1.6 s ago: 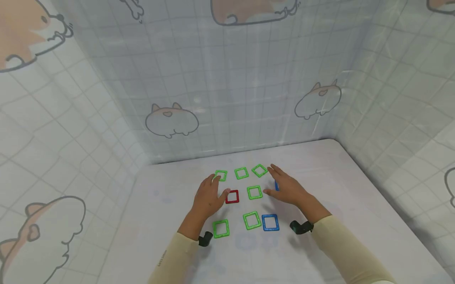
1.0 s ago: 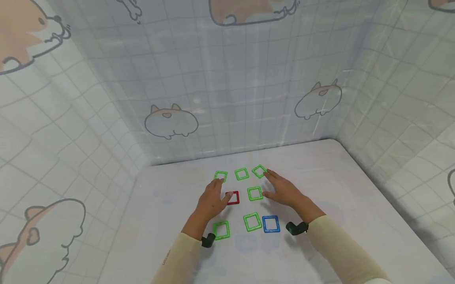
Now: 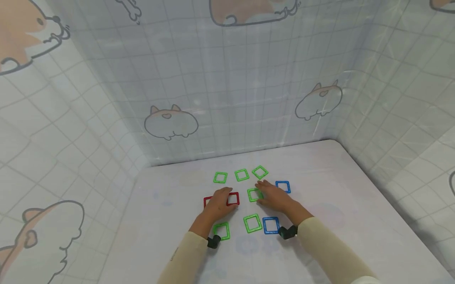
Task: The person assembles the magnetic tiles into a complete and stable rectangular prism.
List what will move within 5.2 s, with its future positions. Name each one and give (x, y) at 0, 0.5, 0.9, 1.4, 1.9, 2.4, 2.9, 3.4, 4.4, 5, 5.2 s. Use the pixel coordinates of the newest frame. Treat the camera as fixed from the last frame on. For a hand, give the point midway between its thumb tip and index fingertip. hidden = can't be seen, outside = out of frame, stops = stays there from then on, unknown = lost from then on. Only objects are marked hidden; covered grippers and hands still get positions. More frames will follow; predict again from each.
left hand: (229, 199) (231, 202) (231, 202) (232, 202) (233, 202) (236, 202) (233, 203) (226, 210) (212, 208) (213, 206) (216, 204)
right hand: (250, 195) (248, 199) (248, 199) (249, 200) (248, 201) (246, 202) (246, 202) (246, 201) (245, 204) (244, 204) (241, 203)

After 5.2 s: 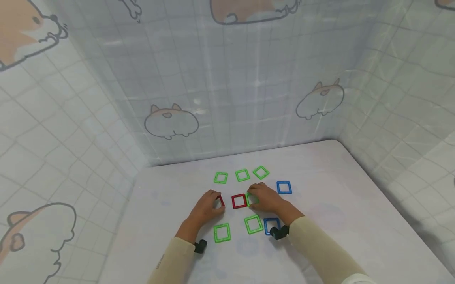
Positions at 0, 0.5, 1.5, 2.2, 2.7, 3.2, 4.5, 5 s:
red square magnetic tile: (220, 201) (221, 199) (229, 197) (231, 198) stops
left hand: (217, 202) (219, 200) (226, 195) (227, 197) stops
right hand: (242, 201) (238, 201) (238, 201) (239, 203) (239, 203) (240, 203) (252, 212) (249, 223)

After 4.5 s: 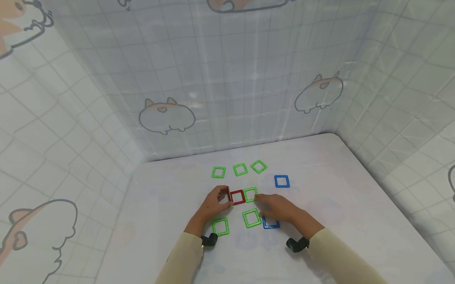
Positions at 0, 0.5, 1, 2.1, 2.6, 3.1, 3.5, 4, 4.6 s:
green square magnetic tile: (252, 218) (252, 218) (252, 221) (250, 209) (248, 207) (244, 205) (239, 204) stops
right hand: (249, 208) (247, 219) (246, 227) (245, 211) (246, 209) (241, 206) (237, 205) (236, 203) (234, 202)

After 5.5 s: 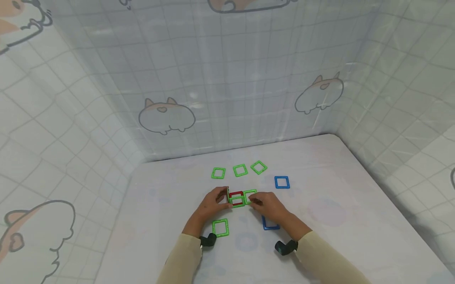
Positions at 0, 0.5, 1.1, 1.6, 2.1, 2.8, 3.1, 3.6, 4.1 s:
blue square magnetic tile: (270, 223) (270, 221) (273, 222) (275, 223) (276, 224) (278, 222) (275, 219) (266, 213) (258, 208)
right hand: (244, 205) (259, 220) (265, 228) (268, 229) (271, 226) (275, 224) (273, 221) (263, 212) (255, 208)

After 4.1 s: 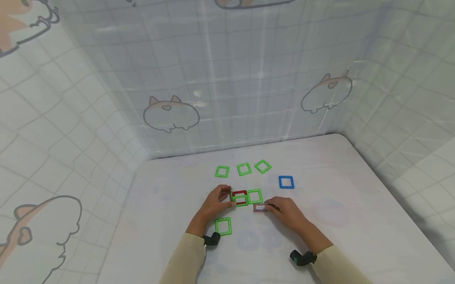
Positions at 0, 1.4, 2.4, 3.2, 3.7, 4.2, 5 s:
green square magnetic tile: (255, 196) (256, 200) (246, 210) (245, 213) stops
blue square magnetic tile: (262, 207) (255, 203) (238, 210) (238, 213) stops
right hand: (258, 208) (251, 205) (235, 221) (233, 223) (245, 210) (279, 184) (282, 191)

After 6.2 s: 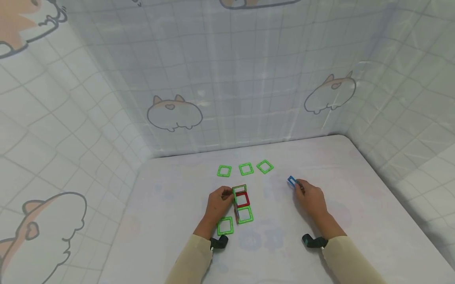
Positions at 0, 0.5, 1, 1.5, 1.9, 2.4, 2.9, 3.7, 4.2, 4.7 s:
blue square magnetic tile: (294, 183) (292, 186) (283, 187) (269, 189) (261, 190) (254, 192) (248, 194) stops
right hand: (292, 184) (289, 192) (280, 194) (265, 198) (256, 199) (249, 201) (244, 202) (251, 202) (269, 189) (264, 175)

